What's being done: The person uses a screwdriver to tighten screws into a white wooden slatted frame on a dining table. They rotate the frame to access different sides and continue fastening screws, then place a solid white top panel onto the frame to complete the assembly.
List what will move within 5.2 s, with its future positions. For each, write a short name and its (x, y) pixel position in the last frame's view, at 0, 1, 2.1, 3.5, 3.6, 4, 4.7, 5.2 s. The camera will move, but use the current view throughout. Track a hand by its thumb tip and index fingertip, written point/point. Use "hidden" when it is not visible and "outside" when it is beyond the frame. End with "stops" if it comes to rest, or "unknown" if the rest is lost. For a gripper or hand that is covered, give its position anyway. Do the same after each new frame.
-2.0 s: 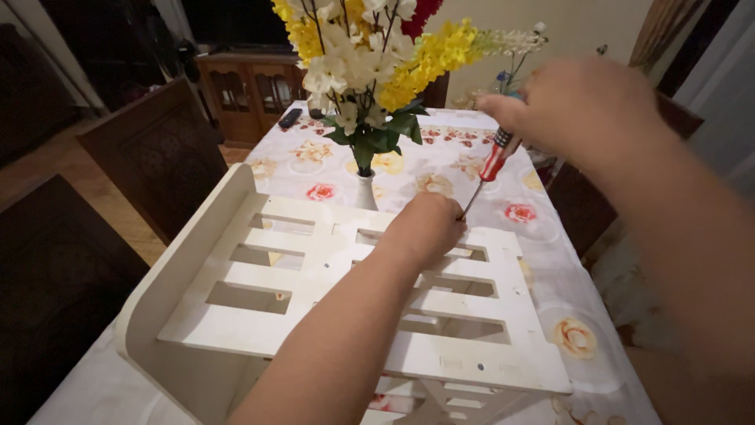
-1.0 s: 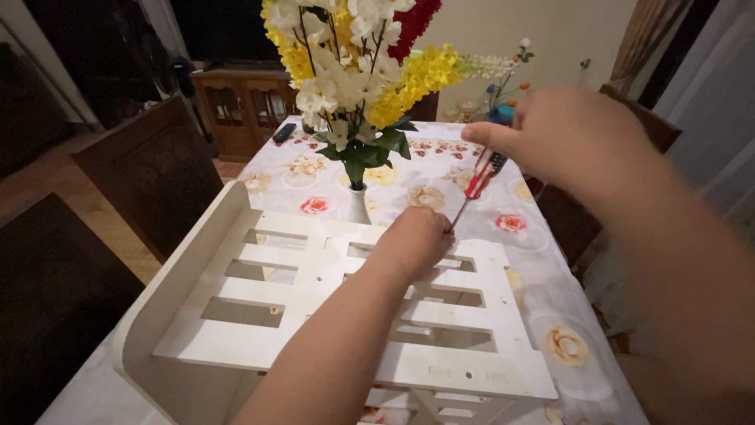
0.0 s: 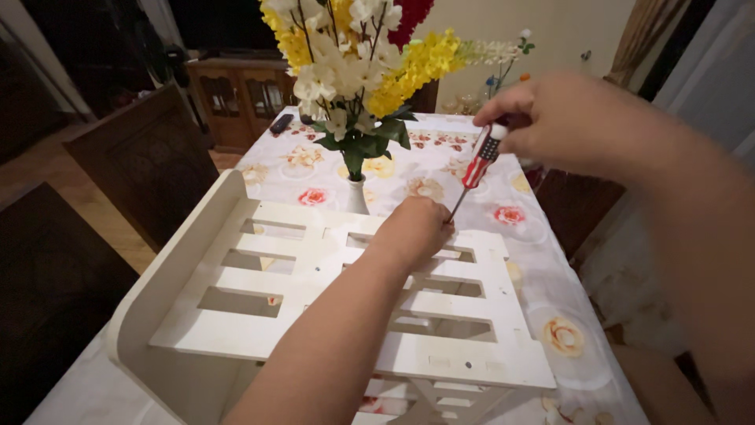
right hand: (509, 150)/(488, 126) (485, 145)/(510, 135) (473, 133)/(522, 139) (466, 121)/(504, 126) (462, 112)/(516, 138) (493, 147)/(480, 120) (476, 138)/(489, 101) (477, 113)/(522, 138)

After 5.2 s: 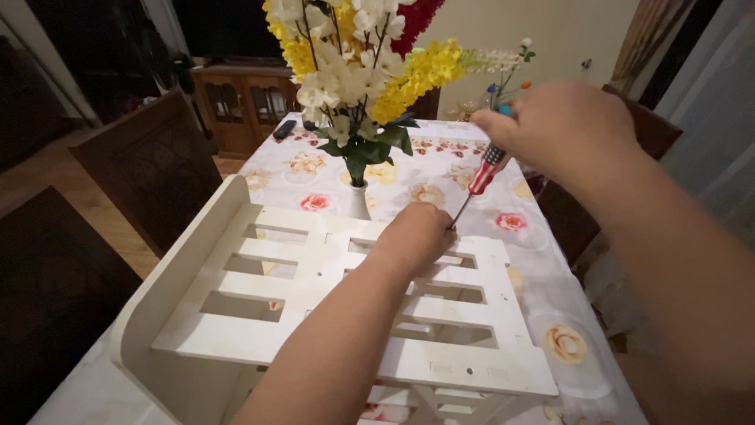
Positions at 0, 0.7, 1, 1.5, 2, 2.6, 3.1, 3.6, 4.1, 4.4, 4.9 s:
red and white flag-pattern screwdriver: (480, 181) (475, 179) (475, 176) (477, 176) (489, 180) (487, 180) (505, 196) (368, 287) outside outside outside
white slatted wooden shelf frame: (332, 320) (332, 319) (334, 318) (334, 323) (332, 321) (334, 323) (345, 327) stops
left hand: (451, 236)/(448, 234) (454, 238)/(451, 234) (453, 236)/(449, 233) (455, 236)/(450, 236) (456, 237)/(449, 240) (457, 240)/(450, 240) (432, 222)/(433, 222) (272, 286)/(276, 275) outside outside outside
right hand: (481, 123)/(526, 148) (487, 150)/(502, 137) (471, 134)/(522, 137) (493, 160)/(481, 139) (475, 133)/(533, 151) (495, 164)/(493, 147) (525, 181)/(538, 196) (434, 270)/(427, 254) outside outside outside

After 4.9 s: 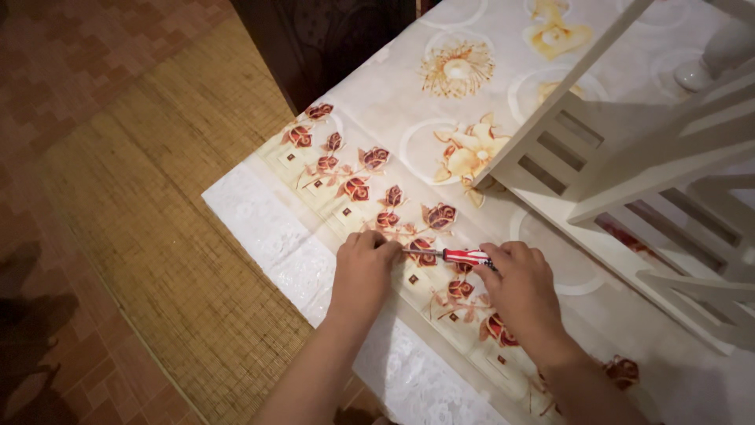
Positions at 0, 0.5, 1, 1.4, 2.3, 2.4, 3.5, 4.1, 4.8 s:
white slatted wooden shelf frame: (643, 171) (643, 171) (738, 145) (731, 164) (739, 146) (747, 139) (671, 156) (661, 159) (676, 166)
left hand: (395, 257)/(400, 252) (464, 204)/(447, 158) (523, 168)/(507, 127) (493, 170)/(485, 179) (518, 134)/(505, 139) (528, 126)/(511, 138) (560, 67)/(533, 79) (520, 159)/(511, 151) (546, 87)/(539, 72)
right hand: (477, 270)/(483, 247) (656, 319)/(711, 333) (716, 335)/(743, 310) (737, 318)/outside outside outside outside outside outside

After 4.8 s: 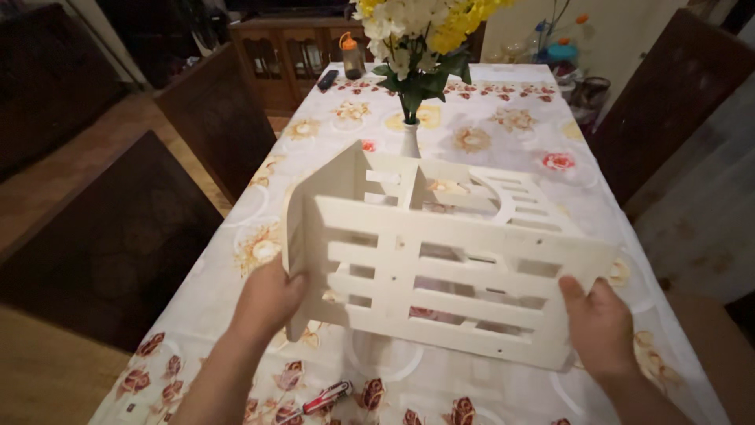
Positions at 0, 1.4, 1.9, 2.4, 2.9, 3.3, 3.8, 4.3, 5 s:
red and white flag-pattern screwdriver: (314, 405) (314, 405) (314, 405) (314, 405) (314, 405) outside (215, 351) (358, 118) (619, 195)
white slatted wooden shelf frame: (436, 254) (432, 253) (440, 249) (415, 244) stops
left hand: (302, 274)/(298, 262) (310, 179)/(303, 188) (326, 161)/(316, 168) (261, 336)/(256, 323) outside outside (173, 389)/(170, 372) (285, 195)/(298, 153) (569, 260)/(566, 247)
right hand: (564, 281)/(566, 291) (554, 198)/(546, 223) (423, 300)/(445, 304) (333, 375)/(339, 336) (351, 424)/(339, 377) (350, 423)/(342, 400) (256, 342)/(259, 318) (431, 66)/(427, 18) (670, 152)/(662, 116)

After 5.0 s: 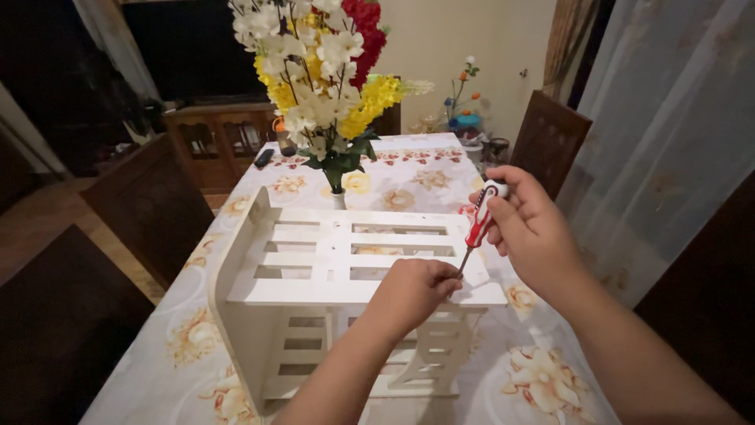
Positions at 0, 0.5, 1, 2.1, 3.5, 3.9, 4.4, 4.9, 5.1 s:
left hand: (458, 287)/(457, 277) (457, 287)/(456, 278) (456, 288)/(455, 281) (452, 294)/(447, 291) stops
right hand: (494, 200)/(487, 177) (492, 197)/(486, 177) (491, 195)/(480, 180) (456, 179)/(487, 201) (488, 214)/(459, 214) (462, 194)/(479, 183) (450, 206)/(447, 179) (487, 215)/(454, 212) (485, 223)/(448, 209)

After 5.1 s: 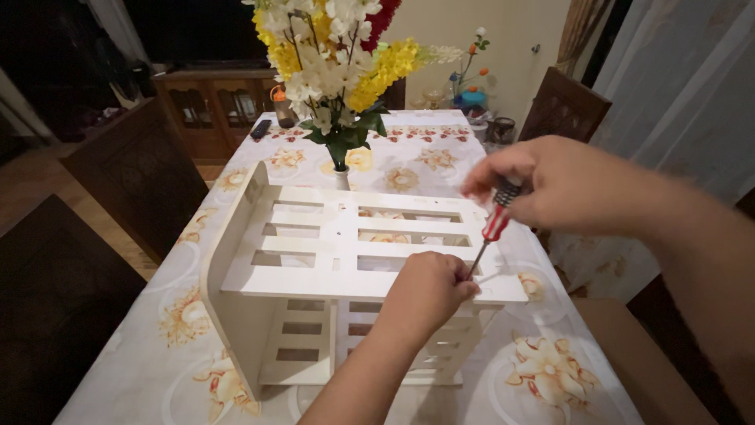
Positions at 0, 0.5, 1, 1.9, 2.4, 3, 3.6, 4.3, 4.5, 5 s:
red and white flag-pattern screwdriver: (493, 228) (498, 227) (496, 225) (502, 229) (502, 231) (505, 240) (502, 237) (500, 228) (491, 236) (493, 235)
right hand: (518, 214)/(473, 196) (527, 206)/(495, 191) (492, 174)/(548, 187) (495, 182)/(534, 176) (513, 219)/(463, 187) (532, 222)/(478, 214) (524, 142)/(526, 138) (494, 163)/(536, 140) (519, 120)/(521, 139) (471, 154)/(509, 163)

